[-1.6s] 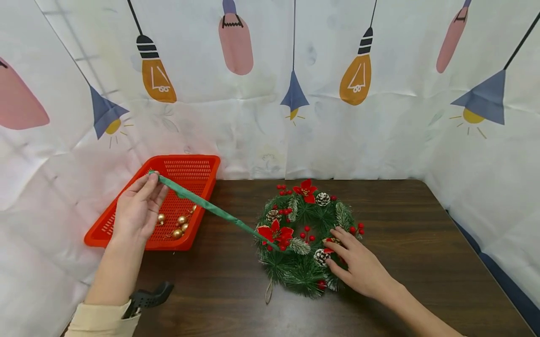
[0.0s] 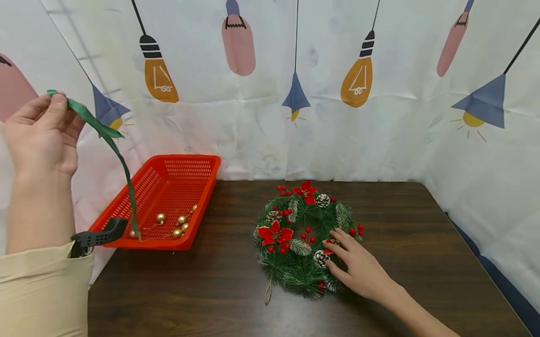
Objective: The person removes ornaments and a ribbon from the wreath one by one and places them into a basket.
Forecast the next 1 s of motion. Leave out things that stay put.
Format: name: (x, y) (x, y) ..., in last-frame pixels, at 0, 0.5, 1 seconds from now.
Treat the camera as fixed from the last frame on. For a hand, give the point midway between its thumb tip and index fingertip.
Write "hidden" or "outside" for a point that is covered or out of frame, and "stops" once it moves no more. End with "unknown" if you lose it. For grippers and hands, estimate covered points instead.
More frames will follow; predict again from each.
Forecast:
green ribbon: (120, 155) (159, 178) (174, 187)
left hand: (48, 93) (112, 134) unknown

